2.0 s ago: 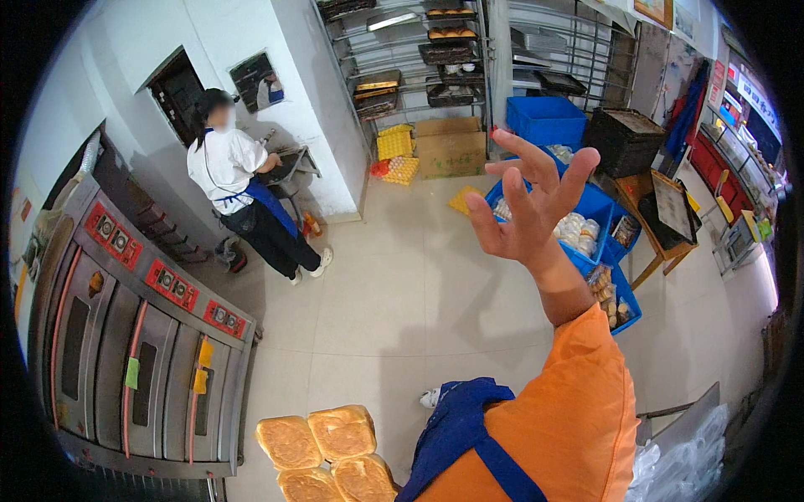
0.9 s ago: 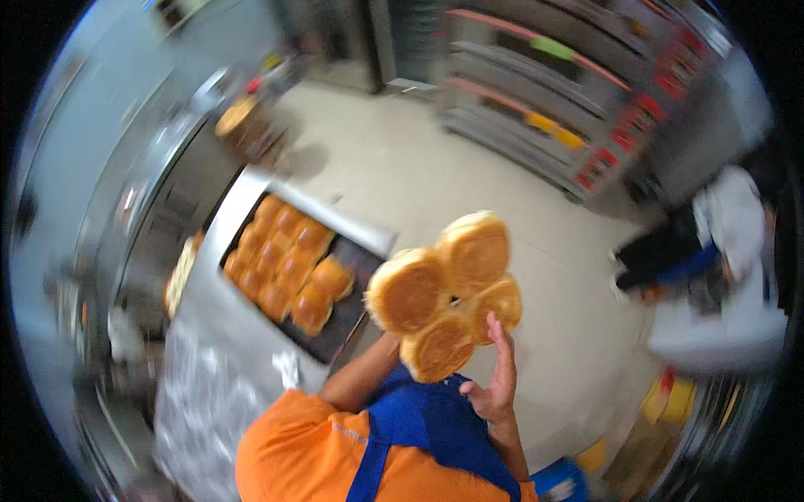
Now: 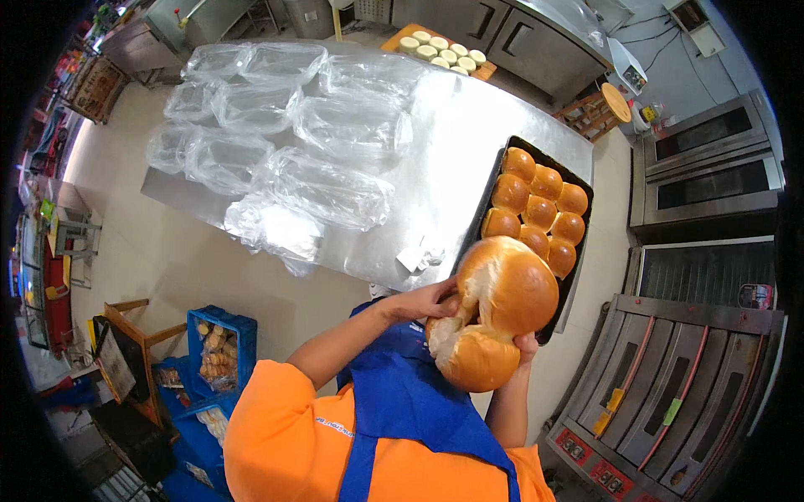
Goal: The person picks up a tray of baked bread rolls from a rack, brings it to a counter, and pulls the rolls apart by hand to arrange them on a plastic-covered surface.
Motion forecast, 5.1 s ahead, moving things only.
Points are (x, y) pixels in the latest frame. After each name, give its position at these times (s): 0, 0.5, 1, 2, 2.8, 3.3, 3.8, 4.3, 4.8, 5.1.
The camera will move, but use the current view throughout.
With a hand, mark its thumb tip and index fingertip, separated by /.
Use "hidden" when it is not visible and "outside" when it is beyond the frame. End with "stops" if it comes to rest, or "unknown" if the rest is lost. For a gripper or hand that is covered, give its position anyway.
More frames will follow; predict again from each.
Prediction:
cluster of four golden rolls: (492, 314) (440, 219) (459, 194) (394, 221) (405, 215) (440, 231) (459, 244) (447, 246) (332, 205) (327, 189)
left hand: (461, 304)/(474, 277) (403, 217)/(422, 208) (424, 209)/(414, 191) (362, 252)/(383, 231) (385, 247)/(405, 225) (404, 229)/(422, 212) (387, 216)/(437, 199) (399, 286)/(367, 203) (293, 187)/(292, 172) (304, 178)/(298, 167)
right hand: (519, 339)/(507, 296) (510, 244)/(497, 218) (500, 253)/(534, 198) (511, 257)/(516, 260) (468, 313)/(463, 314) (444, 298)/(467, 237) (514, 241)/(515, 218) (495, 276)/(484, 234) (364, 216)/(384, 189) (344, 198)/(375, 181)

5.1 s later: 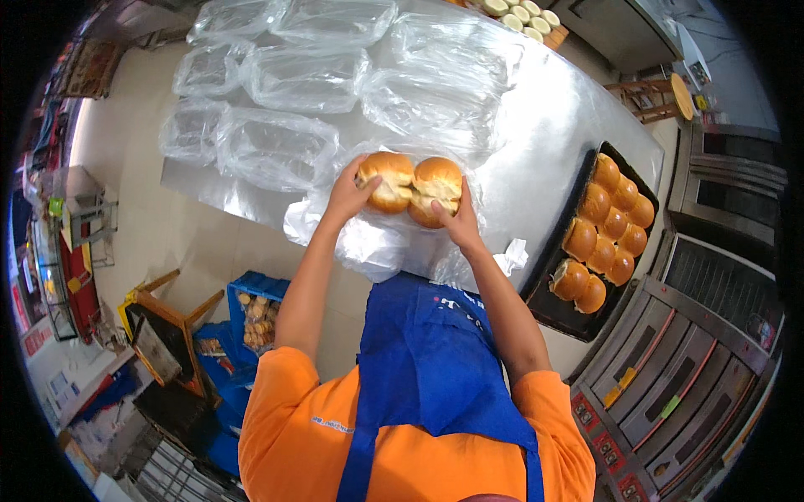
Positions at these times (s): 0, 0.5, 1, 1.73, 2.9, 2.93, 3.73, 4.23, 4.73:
cluster of four golden rolls: (617, 246) (617, 246) (617, 246) (617, 246) (617, 246) (617, 246) (603, 233) (607, 236) (616, 241)
left hand: (381, 175)/(369, 155) (388, 172)/(375, 152) (380, 178)/(379, 171) (514, 281)/(506, 269) (560, 293)/(549, 301) (561, 289)/(549, 297) (587, 193)/(574, 181) (599, 179)/(573, 172) (600, 170)/(596, 180)
right hand: (434, 204)/(463, 178) (439, 198)/(464, 174) (488, 268)/(491, 260) (607, 318)/(610, 317) (581, 301)/(603, 273) (580, 300)/(602, 271) (633, 215)/(637, 217) (640, 203)/(631, 212) (647, 214)/(642, 222)

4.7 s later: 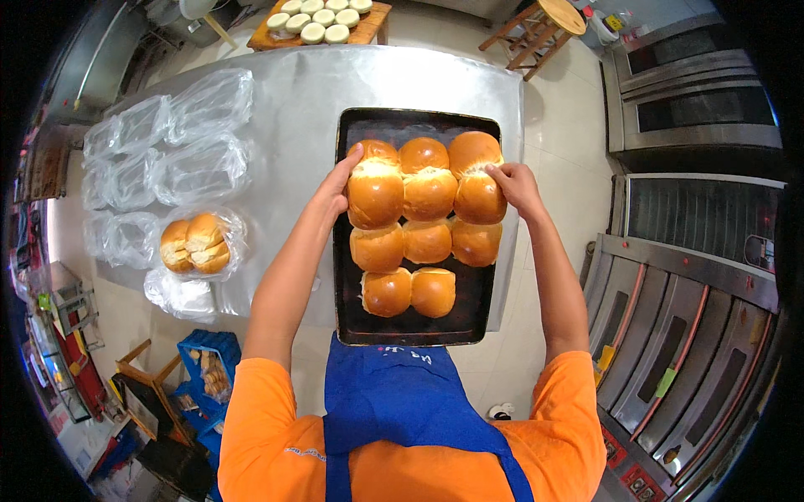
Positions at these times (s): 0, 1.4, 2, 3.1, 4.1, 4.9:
cluster of four golden rolls: (452, 217) (447, 227) (441, 225) (424, 271) (368, 263) (363, 279)
pair of joined golden rolls: (376, 222) (372, 237) (368, 237) (334, 217) hidden (328, 272)
left hand: (363, 144)/(380, 155) (389, 167)/(390, 162) (342, 208)/(369, 209) (297, 286)/(337, 253) (345, 369)/(365, 289) (342, 319)/(388, 294)
right hand: (488, 164)/(495, 178) (383, 238)/(404, 221) (471, 224)/(489, 214) (484, 317)/(447, 261) (492, 265)/(453, 240) (491, 351)/(494, 343)

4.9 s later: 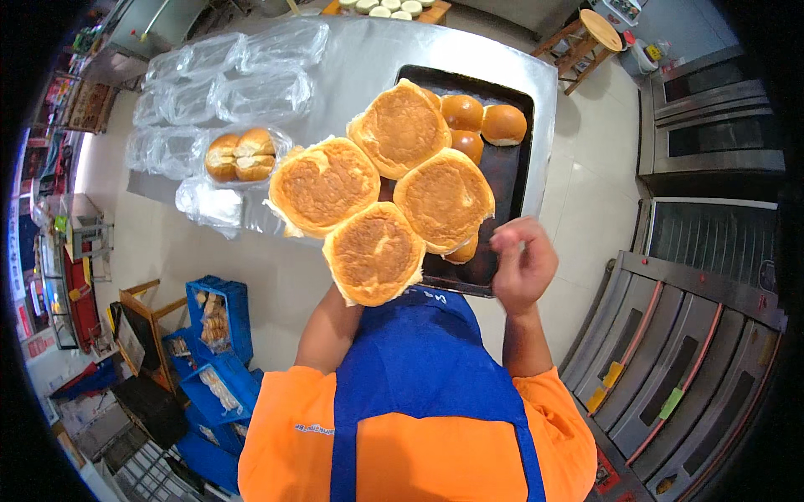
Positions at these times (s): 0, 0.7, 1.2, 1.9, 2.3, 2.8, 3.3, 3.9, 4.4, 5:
cluster of four golden rolls: (383, 191) (384, 195) (406, 192) (416, 200) (413, 196) (439, 195) (438, 242) (333, 163) (231, 127) (242, 106)
left hand: (355, 212)/(403, 207) (374, 208)/(413, 215) (384, 208)/(415, 227) (384, 205)/(413, 221) (384, 207)/(411, 219) (399, 186)/(392, 128) (394, 209)/(433, 205) (255, 248)/(259, 142) (207, 126)/(209, 116) (229, 105)/(228, 92)
right hand: (492, 232)/(496, 228) (481, 193)/(489, 198) (585, 278)/(601, 268) (540, 318)/(543, 313) (365, 308)/(366, 280) (401, 260)/(467, 206) (468, 259)/(474, 221) (395, 236)/(418, 187) (246, 110)/(269, 105) (257, 98)/(273, 87)

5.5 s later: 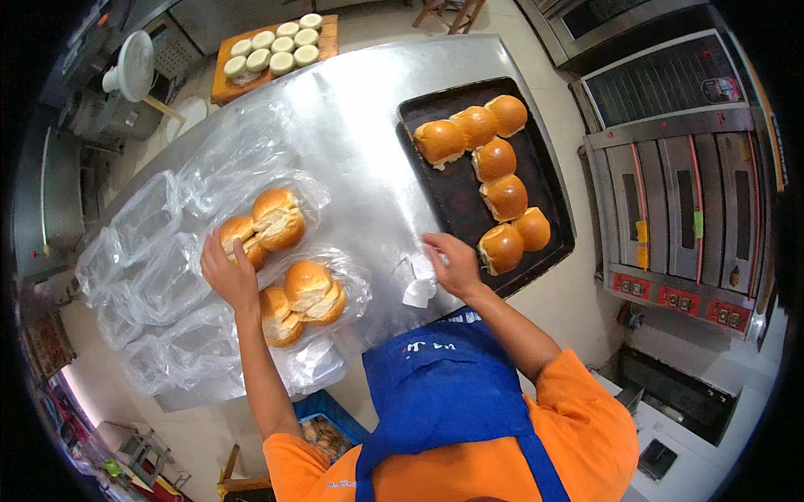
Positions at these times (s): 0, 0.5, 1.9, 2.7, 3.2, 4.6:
pair of joined golden rolls: (515, 240) (526, 231) (473, 311) (465, 297) (477, 285) (532, 255)
pair of joined golden rolls: (500, 178) (500, 178) (497, 169) (556, 190) (551, 194) (533, 226)
left hand: (238, 239)/(220, 226) (525, 252)/(520, 227) (421, 326)/(457, 268) (421, 320)/(425, 274) (441, 305)/(439, 261) (519, 330)/(428, 249)
right hand: (430, 247)/(427, 236) (543, 220)/(537, 225) (493, 200)/(517, 168) (589, 198)/(555, 193) (583, 204)/(549, 200) (570, 274)/(580, 182)

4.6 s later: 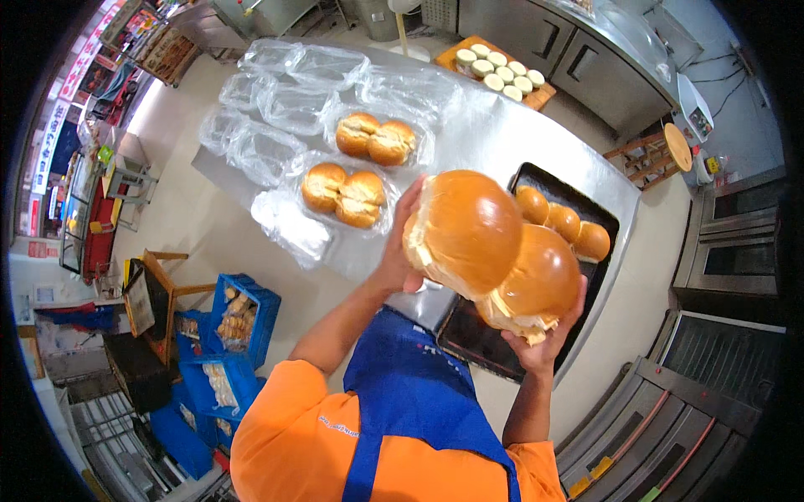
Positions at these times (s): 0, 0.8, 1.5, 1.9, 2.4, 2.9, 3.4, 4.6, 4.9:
pair of joined golden rolls: (477, 264) (409, 110) (404, 117) (401, 115) (396, 105) stops
pair of joined golden rolls: (500, 248) (414, 87) (409, 95) (407, 90) stops
pair of joined golden rolls: (546, 213) (546, 213) (546, 213) (546, 213) (546, 213) (546, 213) (546, 213) (324, 322) (286, 307)
single golden roll: (592, 241) (592, 241) (592, 241) (592, 241) (592, 241) (592, 241) (586, 253) (540, 297) (486, 281)
left hand: (407, 285)/(421, 187) (393, 83)/(387, 85) (390, 87)/(387, 87) (388, 89)/(380, 80) (374, 84)/(370, 84) (346, 136)/(353, 142) (515, 276)/(519, 277) (301, 330)/(329, 287) (279, 322)/(289, 284)
right hand: (497, 337)/(577, 281) (426, 97)/(447, 89) (423, 108)/(442, 101) (424, 113)/(450, 99) (434, 119)/(437, 115) (529, 236)/(535, 226) (574, 264)/(588, 232) (562, 301)/(537, 274) (509, 283)/(478, 257)

